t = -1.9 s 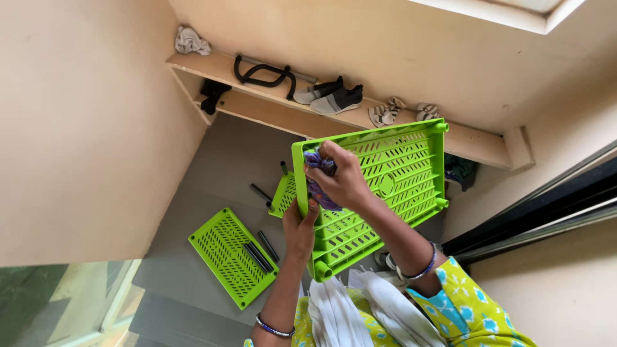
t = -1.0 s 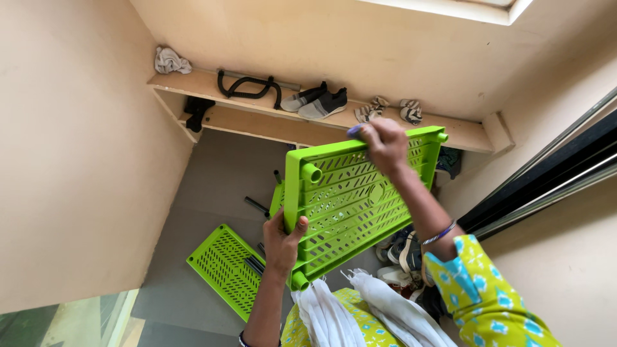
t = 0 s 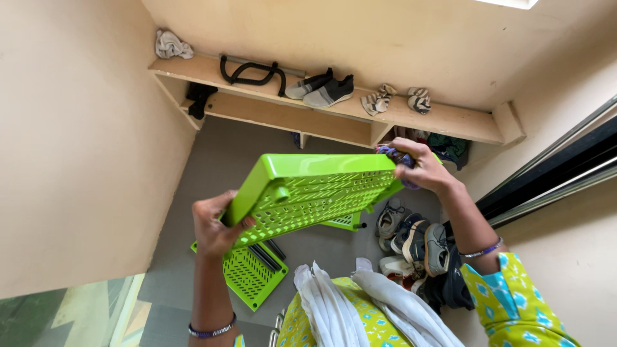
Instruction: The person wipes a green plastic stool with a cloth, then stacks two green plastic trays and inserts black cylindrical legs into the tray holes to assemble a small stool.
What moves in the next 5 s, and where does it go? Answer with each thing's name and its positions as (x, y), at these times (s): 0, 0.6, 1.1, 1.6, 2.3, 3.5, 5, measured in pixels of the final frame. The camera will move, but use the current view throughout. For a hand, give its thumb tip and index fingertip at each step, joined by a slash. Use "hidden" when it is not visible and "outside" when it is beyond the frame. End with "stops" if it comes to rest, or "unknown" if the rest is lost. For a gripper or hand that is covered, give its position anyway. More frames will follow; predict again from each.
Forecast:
green perforated plastic tray: (313, 193) (347, 170) (374, 169) (388, 179) (382, 185) (427, 166) (419, 110)
purple patterned cloth: (397, 159) (373, 157) (380, 175) (385, 185) (394, 197) (455, 167) (397, 95)
left hand: (261, 216)/(251, 198) (324, 178)/(329, 170) (344, 236)/(331, 195) (347, 225)/(334, 205) (315, 197)/(292, 182) (318, 191)/(286, 175) (339, 180)/(322, 147)
right hand: (390, 169)/(388, 150) (351, 181)/(351, 162) (366, 193)/(362, 189) (370, 204)/(366, 199) (380, 218)/(382, 217) (433, 182)/(433, 182) (382, 125)/(383, 101)

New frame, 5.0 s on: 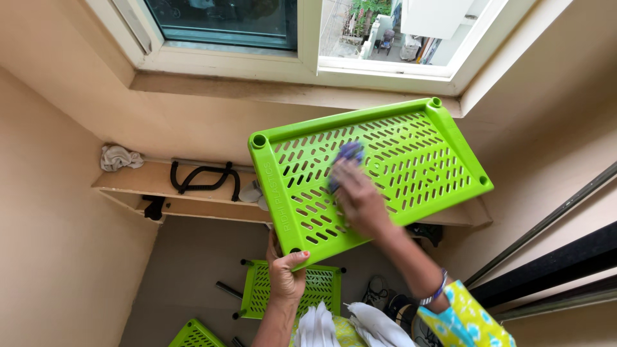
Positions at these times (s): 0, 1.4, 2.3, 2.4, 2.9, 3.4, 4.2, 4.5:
green perforated plastic tray: (371, 172) (319, 235) (315, 236) (317, 232) (311, 263) (308, 280) (312, 317) (321, 317)
purple patterned cloth: (347, 161) (331, 178) (311, 207) (272, 234) (333, 202) (351, 226) (368, 308) (363, 337)
left hand: (305, 255)/(286, 221) (306, 262)/(310, 230) (281, 279)/(291, 247) (282, 277)/(286, 264) (288, 321)/(285, 275) outside/(257, 316) outside outside/(292, 344)
right hand: (339, 191)/(335, 169) (338, 176)/(332, 170) (295, 236)/(288, 229) (281, 256)/(271, 247) (351, 183)/(339, 187) (349, 200)/(344, 208) (381, 294)/(374, 297) (376, 323)/(364, 323)

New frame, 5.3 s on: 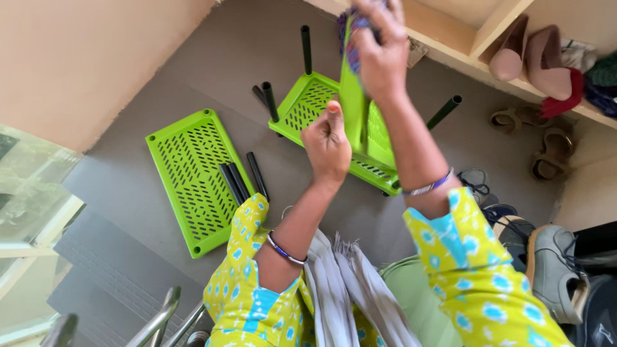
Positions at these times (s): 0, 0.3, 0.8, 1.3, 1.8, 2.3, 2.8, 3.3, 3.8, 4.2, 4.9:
green perforated plastic tray: (359, 106) (378, 85) (375, 99) (369, 134) (367, 134) (371, 123) (361, 122) (344, 131) (343, 140) (351, 134) (351, 131)
purple patterned cloth: (353, 39) (362, 81) (399, 10) (333, 82) (350, 89) (408, 98) (391, 96) (359, 121) (442, 96) (402, 101) (470, 95)
left hand: (333, 105)/(338, 129) (314, 108)/(340, 105) (352, 147)/(343, 131) (336, 133)/(300, 104) (317, 134)/(293, 68) (313, 129)/(306, 64) (306, 127)/(294, 64) (324, 129)/(329, 107) (325, 135)/(319, 126) (323, 133)/(314, 126) (314, 134)/(300, 127)
right hand: (361, 34)/(353, 7) (345, 118)/(335, 87) outside (336, 78)/(334, 70) (349, 91)/(348, 74) (418, 74)/(414, 69) (397, 61)/(397, 69) (360, 98)/(369, 112) (457, 66)/(460, 65) (407, 80)/(414, 72) (495, 64)/(490, 70)

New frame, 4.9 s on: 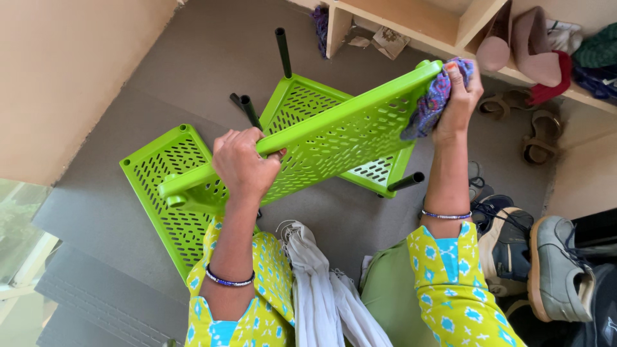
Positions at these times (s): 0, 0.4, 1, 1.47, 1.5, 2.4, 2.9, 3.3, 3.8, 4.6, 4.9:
green perforated plastic tray: (318, 145) (337, 139) (335, 142) (323, 133) (324, 132) (312, 167) (319, 158) (320, 132) (289, 115) (292, 100) (329, 109)
purple patterned cloth: (436, 98) (436, 103) (440, 117) (397, 77) (399, 76) (384, 93) (353, 90) (334, 95) (372, 98) (351, 135) (372, 134)
left hand: (279, 150)/(263, 145) (326, 171)/(313, 152) (347, 291)/(350, 284) (424, 286)/(444, 241) (414, 286)/(440, 248) (291, 140)/(288, 131) (284, 142)/(285, 129) (273, 125)/(267, 114) (202, 114)/(189, 102) (323, 168)/(290, 115) (362, 215)/(341, 157)
right hand: (457, 66)/(453, 73) (452, 63)/(456, 75) (458, 73)/(461, 87) (418, 9)/(446, 28) (417, 5)/(447, 27) (393, 42)/(407, 42) (355, 89)/(352, 64) (292, 117)/(329, 82) (381, 77)/(381, 74) (344, 106)/(352, 105) (382, 103)/(380, 110)

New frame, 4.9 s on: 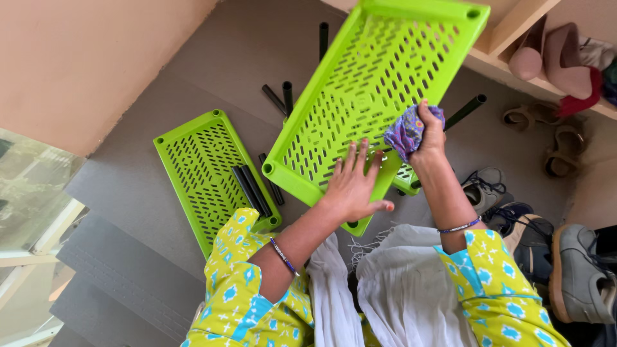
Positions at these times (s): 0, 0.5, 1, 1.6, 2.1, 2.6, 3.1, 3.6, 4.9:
green perforated plastic tray: (371, 101) (410, 89) (365, 81) (359, 120) (352, 118) (348, 125) (359, 126) (360, 131) (342, 123)
purple patterned cloth: (410, 130) (447, 127) (406, 138) (359, 107) (359, 110) (379, 73) (404, 86) (363, 95) (323, 128)
left hand: (395, 208)/(379, 149) (344, 151)/(303, 116) (324, 122)/(284, 92) (340, 125)/(319, 91) (295, 94)/(315, 91) (303, 111)/(330, 97) (354, 153)/(329, 93) (329, 146)/(317, 83) (307, 124)/(285, 71)
right hand: (424, 100)/(421, 107) (474, 106)/(448, 109) (417, 116)/(403, 118) (332, 118)/(353, 82) (360, 116)/(373, 85) (359, 85)/(372, 52) (410, 77)/(418, 60) (362, 103)/(374, 82) (326, 152)/(327, 129)

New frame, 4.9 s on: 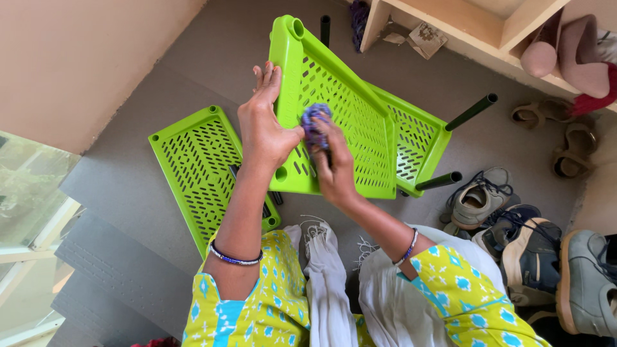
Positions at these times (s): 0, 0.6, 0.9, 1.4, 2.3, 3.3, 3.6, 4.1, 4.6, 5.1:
green perforated plastic tray: (335, 120) (337, 118) (337, 118) (339, 118) (342, 112) (348, 110) (341, 116) (342, 111) (333, 105) (336, 107)
purple patterned cloth: (316, 125) (311, 132) (357, 134) (329, 147) (325, 92) (308, 80) (340, 12) (381, 96) (363, 95) (346, 129)
left hand: (299, 122)/(274, 66) (305, 119)/(276, 62) (302, 120)/(277, 61) (303, 115)/(284, 56) (304, 120)/(284, 59) (311, 110)/(301, 64) (309, 119)/(304, 58) (303, 116)/(296, 57) (299, 108)/(289, 49) (296, 101)/(280, 41)
right hand: (320, 150)/(321, 126) (315, 156)/(319, 129) (358, 141)/(361, 126) (331, 175)/(327, 157) (322, 117)/(324, 87) (306, 114)/(304, 88) (341, 32)/(350, 7) (382, 98)/(389, 86) (357, 105)/(361, 92) (346, 151)/(348, 135)

